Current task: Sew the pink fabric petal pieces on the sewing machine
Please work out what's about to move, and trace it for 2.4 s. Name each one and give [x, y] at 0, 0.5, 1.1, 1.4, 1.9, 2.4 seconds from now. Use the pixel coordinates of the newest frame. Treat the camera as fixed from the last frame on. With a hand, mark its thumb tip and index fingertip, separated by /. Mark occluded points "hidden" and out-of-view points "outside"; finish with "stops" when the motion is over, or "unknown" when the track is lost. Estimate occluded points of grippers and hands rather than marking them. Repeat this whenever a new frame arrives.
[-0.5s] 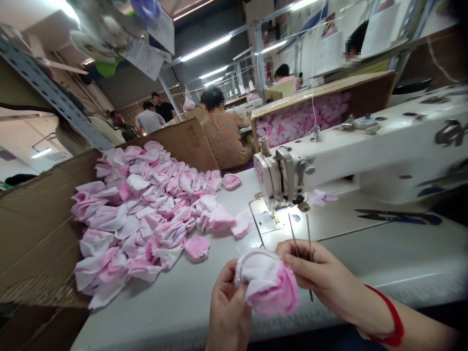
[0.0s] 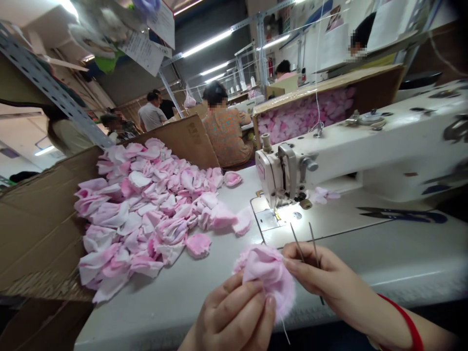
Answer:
metal tweezers: [309, 253] [296, 237] [282, 263] [275, 235] [283, 277] [298, 278]
gathered pink and white fabric petal: [268, 277] [262, 255] [248, 174] stops
pale pink fabric petal piece: [243, 221] [243, 221] [246, 222] [257, 242] [275, 257] [287, 240]
left hand: [261, 312]/[275, 317] [258, 278]/[268, 272] [244, 219]/[241, 212] [243, 227]/[247, 230] [268, 238]/[268, 245] [277, 226]/[285, 225]
right hand: [284, 261]/[290, 273] [286, 246]/[286, 252] [289, 255]/[277, 259] [277, 240]/[269, 224] [297, 265]/[279, 252] [311, 267]/[290, 251]

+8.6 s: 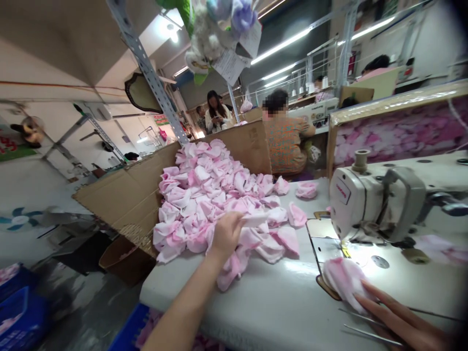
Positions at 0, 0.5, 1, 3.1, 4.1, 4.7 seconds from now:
metal tweezers: hidden [370, 322] [370, 322] hidden [363, 295] [371, 309]
pale pink fabric petal piece: hidden [345, 277] [344, 277] [338, 270] [352, 260] [355, 262]
white fabric petal piece: [254, 218] [302, 281] [292, 267] [292, 272] [327, 240] [336, 241]
left hand: [246, 221]/[248, 220] [284, 264]/[295, 277] [285, 287]/[301, 277] [300, 303]/[311, 298] [344, 263]/[347, 260] [359, 264]/[361, 264]

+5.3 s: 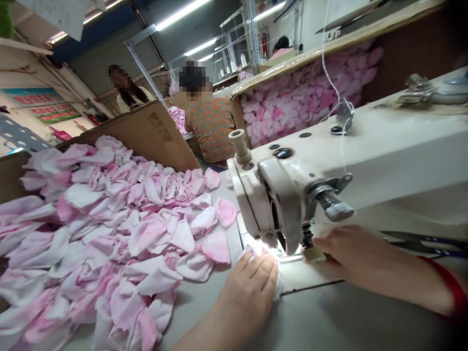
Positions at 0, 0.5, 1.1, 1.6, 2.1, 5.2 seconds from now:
pale pink fabric petal piece: [273, 261] [272, 258] [271, 252] [271, 248] [271, 247] [271, 265]
white fabric petal piece: [256, 252] [255, 245] [252, 239] [253, 240] [254, 242] hidden
left hand: [274, 284]/[283, 270] [268, 266]/[276, 253] [267, 263]/[276, 256] [265, 270]/[277, 254] [257, 275]/[282, 260] [265, 256]/[276, 261]

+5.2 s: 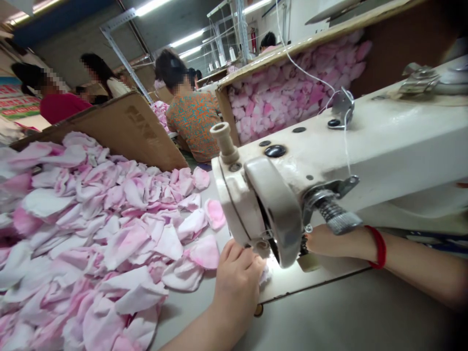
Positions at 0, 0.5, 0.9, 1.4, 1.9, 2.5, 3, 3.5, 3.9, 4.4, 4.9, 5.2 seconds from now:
pale pink fabric petal piece: [264, 271] [261, 263] [262, 257] [262, 257] [259, 265] [261, 255] [253, 261] [262, 267] [263, 269] [263, 261] [262, 253] [258, 259]
left hand: [257, 261]/[268, 266] [260, 261]/[267, 260] [258, 266]/[269, 258] [259, 266]/[268, 256] [252, 258]/[264, 256] [257, 264]/[267, 255] [243, 261]/[252, 261] [255, 260]/[265, 260] [259, 264]/[265, 259] [268, 265]/[271, 260] [259, 260]/[264, 259] [242, 262]/[254, 261]

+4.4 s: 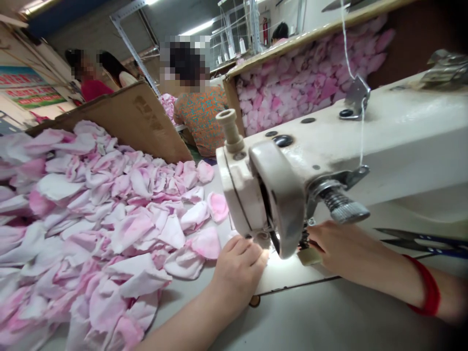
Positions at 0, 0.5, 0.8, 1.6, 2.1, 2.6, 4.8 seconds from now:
metal tweezers: hidden hidden [271, 251] [267, 290] [264, 319] [262, 294] hidden
pale pink fabric petal piece: [262, 254] [262, 247] [256, 253] [247, 248] [251, 259] [256, 251] [259, 243]
left hand: [266, 258]/[270, 254] [258, 253]/[263, 253] [241, 254]/[252, 254] [244, 248]/[249, 254] [240, 245]/[247, 240] [248, 249]/[259, 252] [259, 253]/[265, 256]

